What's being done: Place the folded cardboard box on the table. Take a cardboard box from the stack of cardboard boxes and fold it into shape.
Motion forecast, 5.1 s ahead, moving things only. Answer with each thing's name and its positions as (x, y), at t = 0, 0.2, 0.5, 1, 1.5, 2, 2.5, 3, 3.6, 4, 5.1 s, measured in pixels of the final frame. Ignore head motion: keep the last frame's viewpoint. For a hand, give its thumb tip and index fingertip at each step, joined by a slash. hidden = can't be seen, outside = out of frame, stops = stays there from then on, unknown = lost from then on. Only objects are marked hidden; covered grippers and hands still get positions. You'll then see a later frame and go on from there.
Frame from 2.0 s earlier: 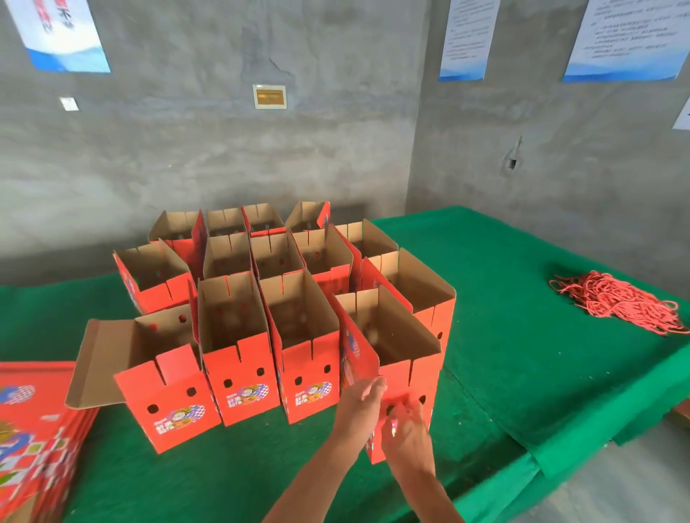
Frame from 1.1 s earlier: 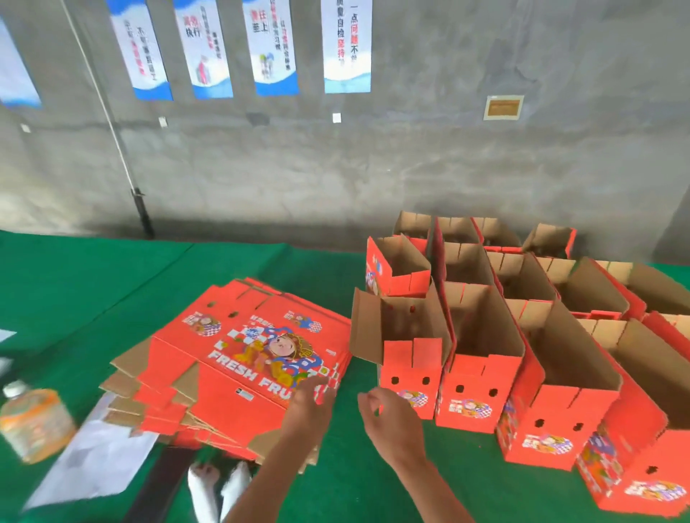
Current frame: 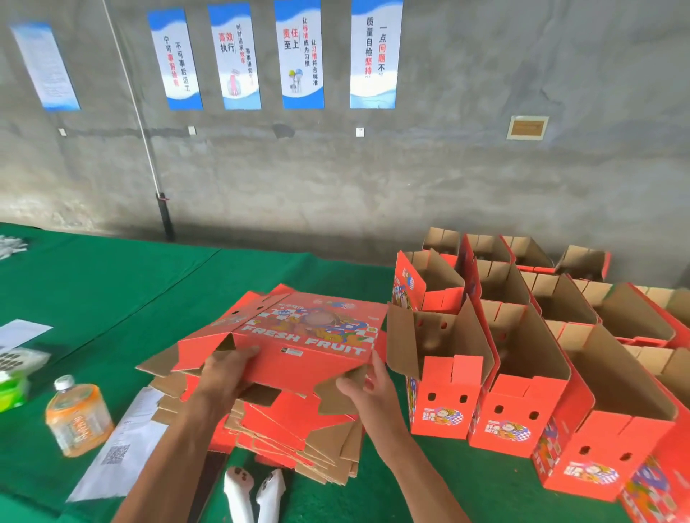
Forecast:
red cardboard fruit box: (296, 340) (315, 321) (432, 308) (537, 395) outside outside outside outside outside outside outside
left hand: (257, 350)/(255, 354) (278, 326)/(289, 320) (365, 311)/(394, 309) (441, 273)/(478, 325) outside/(526, 499) (558, 505)/(526, 446) (521, 464)/(504, 429) (569, 486)/(574, 450) (551, 501)/(560, 446) (589, 508)/(587, 489) (525, 449)/(476, 440)
right hand: (335, 382)/(357, 343) (379, 344)/(378, 324) (503, 289)/(488, 293) outside outside outside outside outside/(664, 468) outside/(674, 482) outside/(670, 506) outside

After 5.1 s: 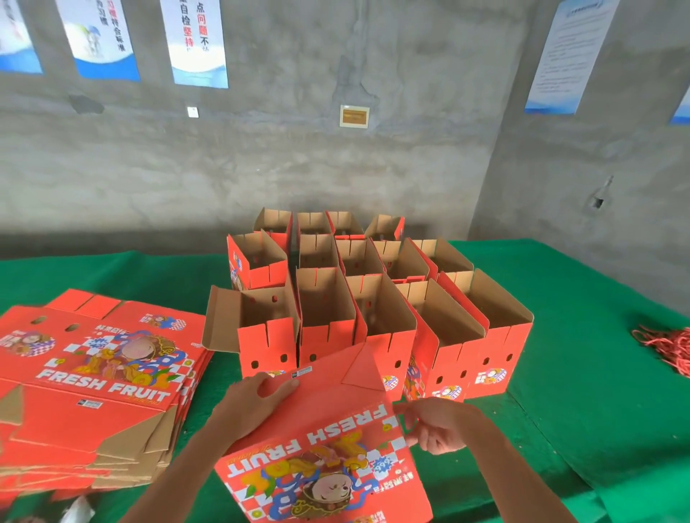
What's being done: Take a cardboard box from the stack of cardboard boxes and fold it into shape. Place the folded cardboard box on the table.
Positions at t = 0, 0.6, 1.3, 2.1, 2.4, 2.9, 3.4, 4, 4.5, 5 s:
red cardboard fruit box: (323, 448) (343, 322) (343, 240) (317, 223) stops
red cardboard fruit box: (92, 367) (92, 367) (92, 367) (92, 367) (92, 367) (92, 367) (75, 368) (59, 344) (121, 287) (245, 395)
left hand: (296, 379)/(274, 386) (264, 260)/(291, 292) (304, 270)/(309, 266) (277, 292)/(280, 296) (262, 304)/(263, 295) (112, 332)/(104, 320) (10, 388)/outside outside outside (92, 318)/(103, 307)
right hand: (400, 424)/(383, 424) (373, 224)/(372, 242) (332, 287)/(327, 257) (318, 250)/(308, 227) (315, 252)/(305, 229) (207, 308)/(203, 299) (146, 400)/(158, 395) (94, 392)/(119, 344) (238, 243)/(254, 223) (342, 311)/(336, 307)

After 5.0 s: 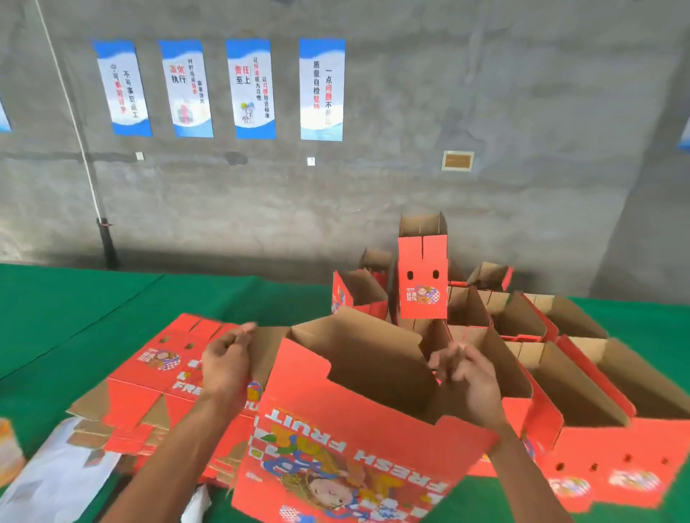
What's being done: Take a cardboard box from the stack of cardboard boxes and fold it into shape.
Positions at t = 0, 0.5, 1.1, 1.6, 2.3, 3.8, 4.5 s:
red cardboard fruit box: (356, 431) (402, 489) (402, 487) (400, 505) (397, 497) (401, 491) outside
left hand: (248, 337)/(257, 329) (287, 395)/(317, 400) (353, 441)/(353, 397) (349, 440)/(353, 398) (376, 422)/(354, 394) (342, 405)/(330, 412) outside
right hand: (456, 366)/(453, 362) (487, 438)/(486, 442) (475, 427)/(453, 413) (442, 439)/(433, 423) (471, 421)/(464, 450) (483, 467)/(474, 474) outside

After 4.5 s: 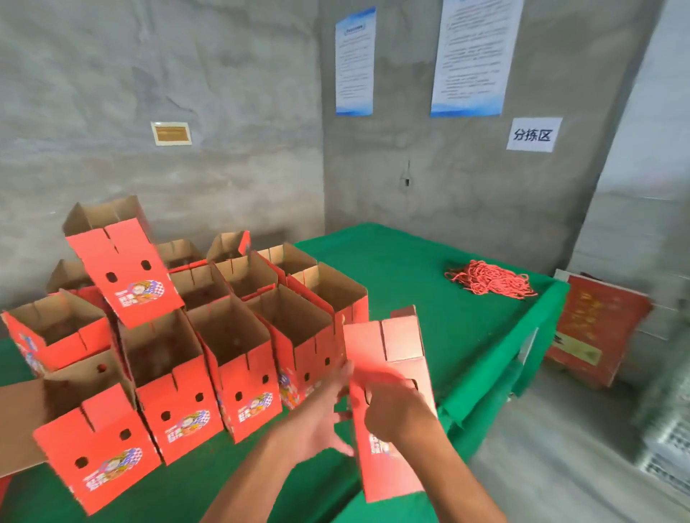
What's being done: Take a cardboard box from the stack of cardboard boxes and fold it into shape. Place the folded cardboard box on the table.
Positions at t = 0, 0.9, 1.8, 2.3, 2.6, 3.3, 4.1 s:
red cardboard fruit box: (390, 404) (387, 337) (352, 309) (340, 323) stops
left hand: (355, 364)/(358, 362) (399, 347)/(384, 316) (350, 315)/(344, 303) (139, 396)/(139, 386) outside outside outside
right hand: (367, 390)/(354, 380) (400, 397)/(392, 382) (362, 344)/(352, 329) (175, 380)/(169, 376) outside outside outside

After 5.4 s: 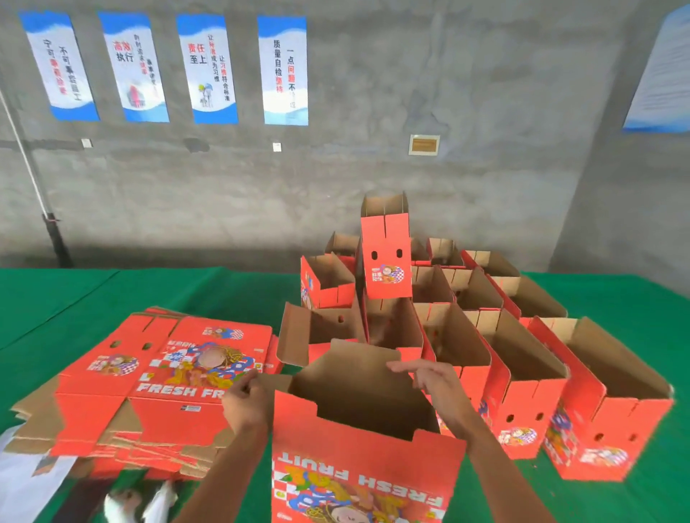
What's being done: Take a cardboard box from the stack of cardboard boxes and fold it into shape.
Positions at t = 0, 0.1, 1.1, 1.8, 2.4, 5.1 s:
red cardboard fruit box: (361, 448) (363, 451) (355, 451) (350, 461) (360, 453) (447, 267)
left hand: (254, 386)/(259, 374) (257, 382)/(263, 374) (302, 411)/(301, 366) (331, 399)/(321, 373) (335, 385)/(311, 363) (410, 290)/(410, 287)
right hand: (422, 376)/(392, 375) (412, 383)/(384, 372) (421, 363)/(405, 350) (374, 420)/(373, 390) (430, 386)/(429, 403) (443, 293)/(436, 278)

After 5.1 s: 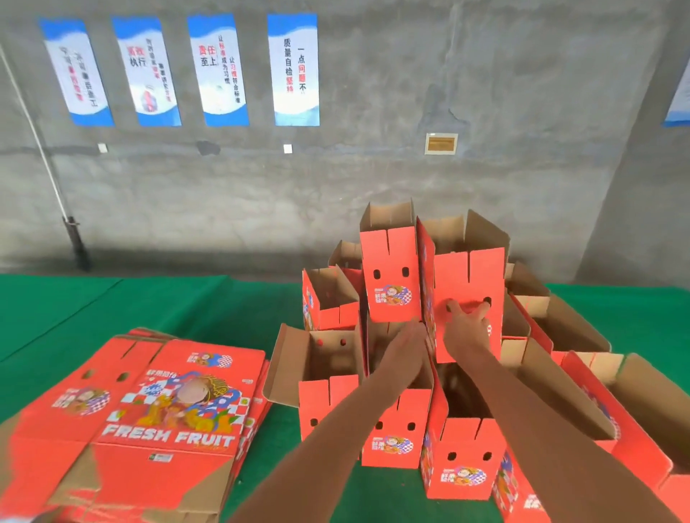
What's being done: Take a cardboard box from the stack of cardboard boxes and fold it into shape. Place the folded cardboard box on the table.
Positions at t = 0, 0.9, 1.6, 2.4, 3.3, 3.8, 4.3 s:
red cardboard fruit box: (146, 421) (148, 414) (122, 374) outside outside outside outside
left hand: (416, 330)/(417, 324) (81, 477)/(49, 450) outside (155, 472)/(160, 473) outside/(246, 475) (284, 511)/(286, 453) (301, 493)/(323, 461)
right hand: (459, 327)/(450, 307) (220, 482)/(225, 464) (183, 412)/(186, 381) (474, 452)/(474, 429) outside/(471, 505) (446, 501)/(430, 462) (414, 490)/(415, 438)

